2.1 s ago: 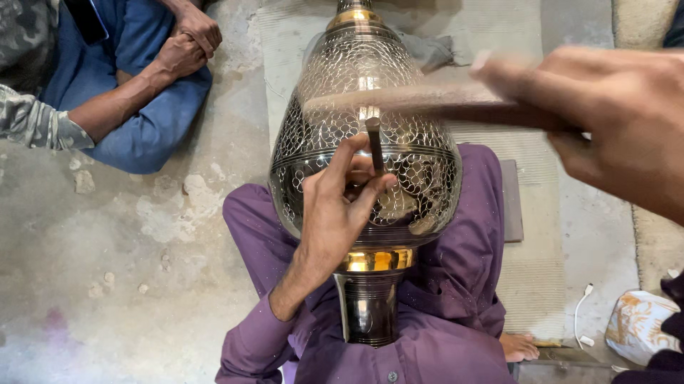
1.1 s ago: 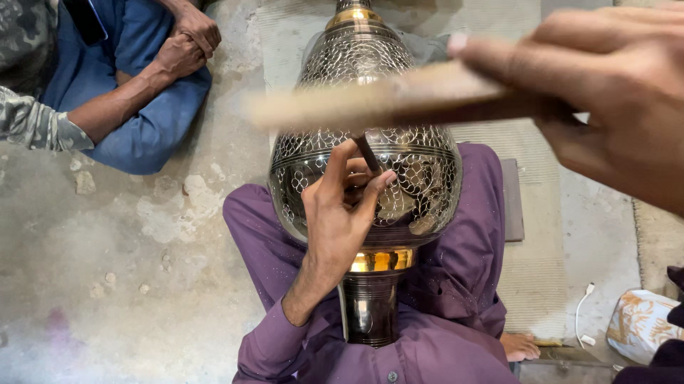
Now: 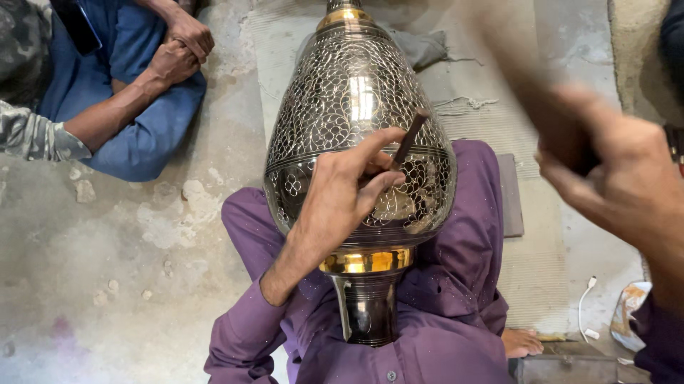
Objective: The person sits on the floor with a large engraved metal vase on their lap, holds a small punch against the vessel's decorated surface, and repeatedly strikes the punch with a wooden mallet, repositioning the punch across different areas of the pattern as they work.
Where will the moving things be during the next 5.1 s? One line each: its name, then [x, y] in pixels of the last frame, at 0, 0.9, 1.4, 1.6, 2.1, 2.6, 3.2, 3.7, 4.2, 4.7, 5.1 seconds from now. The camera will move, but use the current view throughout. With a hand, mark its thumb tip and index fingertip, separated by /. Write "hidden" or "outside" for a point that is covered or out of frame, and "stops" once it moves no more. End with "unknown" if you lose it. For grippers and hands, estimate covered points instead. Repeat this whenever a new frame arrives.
small dark metal punch: [408, 140] [448, 213] [448, 190] [448, 196] [446, 201] [408, 139] [385, 142] [399, 145] [410, 146] [429, 159] [414, 147]
flat wooden mallet stick: [529, 91] [574, 276] [555, 211] [601, 233] [597, 236] [518, 170] [516, 61] [508, 53] [521, 72] [579, 95] [497, 147]
left hand: [398, 175]/[401, 130] [415, 209]/[452, 198] [411, 195]/[451, 178] [406, 197]/[448, 186] [415, 190]/[450, 185] [400, 170]/[410, 129] [389, 173]/[382, 132] [392, 175]/[396, 135] [395, 177]/[405, 134] [409, 186]/[428, 142] [400, 178]/[408, 133]
right hand: [540, 151]/[548, 87] [504, 232]/[536, 226] [475, 241]/[498, 220] [493, 243]/[522, 230] [494, 239]/[511, 228] [505, 229]/[530, 197] [545, 123]/[540, 54] [532, 124]/[523, 53] [548, 143]/[560, 71] [530, 183]/[559, 131] [529, 193]/[536, 145]

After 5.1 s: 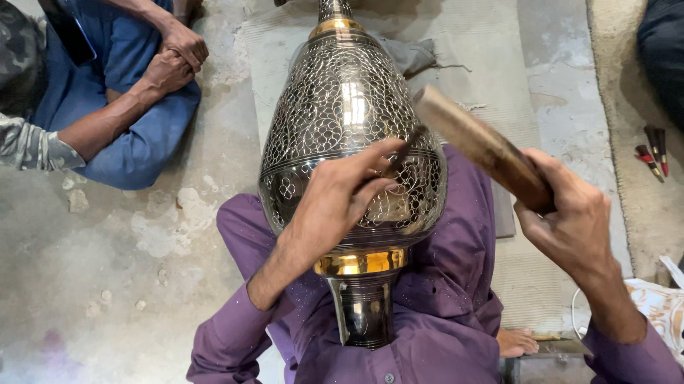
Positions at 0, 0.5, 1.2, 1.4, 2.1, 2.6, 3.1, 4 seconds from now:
small dark metal punch: [405, 150] [397, 148] [420, 157] [422, 160] [374, 182] [374, 192] [357, 198] [361, 184]
flat wooden mallet stick: [486, 149] [540, 71] [550, 93] [521, 130] [474, 153] [445, 162] [418, 169] [407, 124]
left hand: [392, 181]/[399, 136] [390, 181]/[391, 136] [399, 187]/[414, 143] [402, 190]/[419, 147] [379, 206]/[370, 171] [374, 203]/[372, 175] [374, 208]/[353, 194] [373, 206]/[354, 172]
right hand: [518, 193]/[524, 147] [519, 143]/[547, 72] [517, 170]/[546, 110] [524, 178]/[545, 132] [507, 200]/[511, 149] [546, 165]/[504, 111] [539, 165]/[457, 123] [515, 166]/[478, 95]

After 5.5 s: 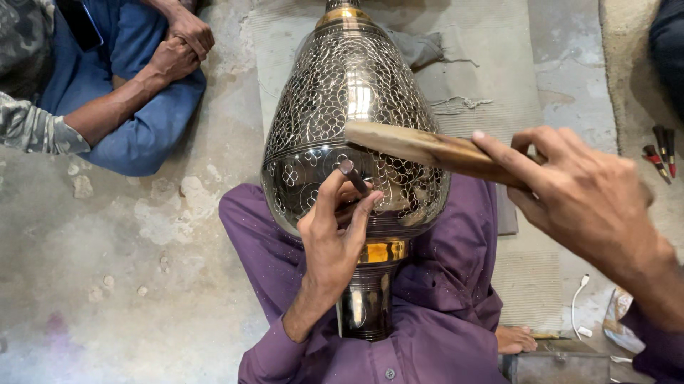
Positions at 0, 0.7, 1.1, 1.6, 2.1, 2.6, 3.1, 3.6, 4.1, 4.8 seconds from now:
small dark metal punch: [356, 178] [360, 179] [378, 178] [321, 152] [231, 156] [249, 157] [247, 159] [271, 166] [345, 146] [344, 152]
flat wooden mallet stick: [438, 150] [389, 138] [448, 145] [538, 225] [482, 155] [477, 149] [490, 150] [500, 177] [506, 113] [350, 76]
left hand: [375, 199]/[348, 162] [373, 195]/[352, 169] [376, 195]/[373, 166] [335, 182]/[319, 140] [213, 126]/[234, 138] [238, 126]/[268, 133] [246, 141]/[264, 147] [303, 178]/[269, 147] [364, 168]/[334, 130] [368, 169]/[335, 137]
right hand: [505, 192]/[484, 142] [515, 150]/[468, 93] [546, 162]/[500, 108] [458, 222]/[476, 216] [438, 187]/[441, 134] [447, 188]/[437, 124] [456, 200]/[463, 133] [443, 200]/[452, 197] [508, 178]/[527, 127] [483, 118]/[425, 48]

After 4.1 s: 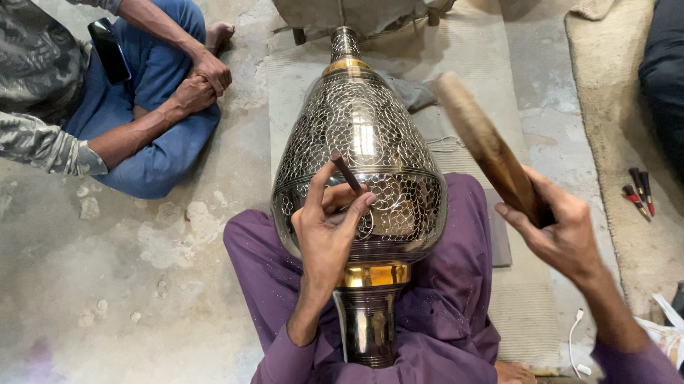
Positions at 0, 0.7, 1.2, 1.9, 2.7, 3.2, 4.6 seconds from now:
small dark metal punch: [348, 176] [348, 181] [351, 177] [385, 171] [431, 214] [362, 176] [365, 177]
flat wooden mallet stick: [495, 151] [357, 114] [356, 105] [445, 98] [494, 224] [493, 184] [443, 143]
left hand: [366, 197]/[339, 161] [370, 198]/[340, 167] [372, 197]/[350, 169] [383, 197]/[384, 157] [405, 226]/[445, 203] [376, 202]/[362, 161] [377, 203]/[361, 167]
right hand: [499, 210]/[515, 164] [474, 154]/[423, 93] [467, 147]/[421, 89] [507, 170]/[491, 105] [504, 260]/[530, 226] [511, 229]/[521, 181] [513, 150]/[473, 114]

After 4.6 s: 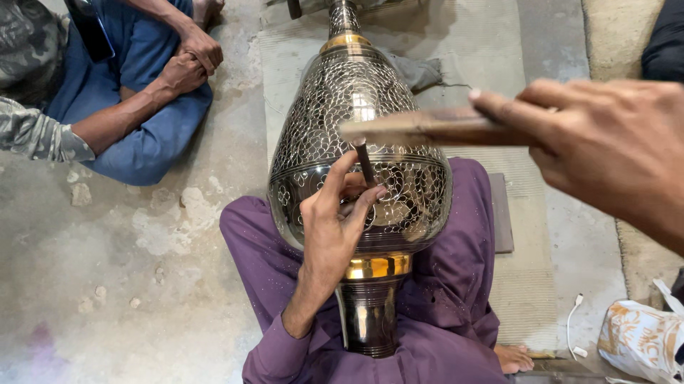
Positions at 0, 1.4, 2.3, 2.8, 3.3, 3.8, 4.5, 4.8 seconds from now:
small dark metal punch: [366, 164] [353, 177] [370, 165] [408, 169] [438, 183] [446, 225] [349, 177] [346, 182]
flat wooden mallet stick: [449, 128] [420, 128] [414, 105] [470, 146] [502, 185] [522, 275] [510, 132] [435, 102]
left hand: [378, 191]/[362, 153] [377, 192]/[347, 163] [383, 194]/[367, 157] [395, 194]/[408, 150] [408, 209]/[441, 168] [397, 208]/[450, 206] [374, 195]/[347, 165] [372, 195]/[338, 165]
right hand: [523, 136]/[481, 97] [522, 128]/[472, 92] [510, 139]/[474, 71] [529, 182]/[528, 124] [523, 233]/[543, 189] [492, 256]/[521, 234] [498, 210]/[513, 158] [509, 167]/[514, 99]

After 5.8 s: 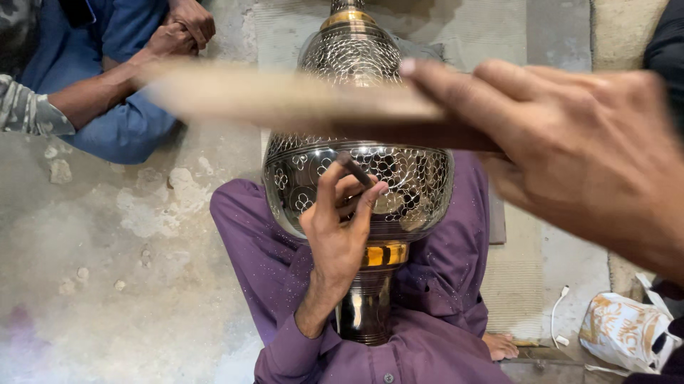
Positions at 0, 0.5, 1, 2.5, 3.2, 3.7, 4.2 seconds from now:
small dark metal punch: [356, 171] [390, 152] [430, 163] [369, 154] [360, 182] hidden hidden
flat wooden mallet stick: [326, 105] [442, 71] [485, 144] [418, 81] [338, 148] [355, 191] [347, 198]
left hand: [378, 188]/[348, 156] [390, 181]/[385, 137] [409, 191]/[432, 145] [378, 182]/[365, 143] [375, 190]/[353, 168] [370, 207]/[355, 200] [367, 209]/[355, 200]
right hand: [465, 136]/[412, 67] [522, 141]/[503, 69] [530, 199]/[546, 151] [534, 131]/[490, 59] [494, 136]/[421, 90] [465, 173]/[396, 127] [469, 174]/[398, 131]

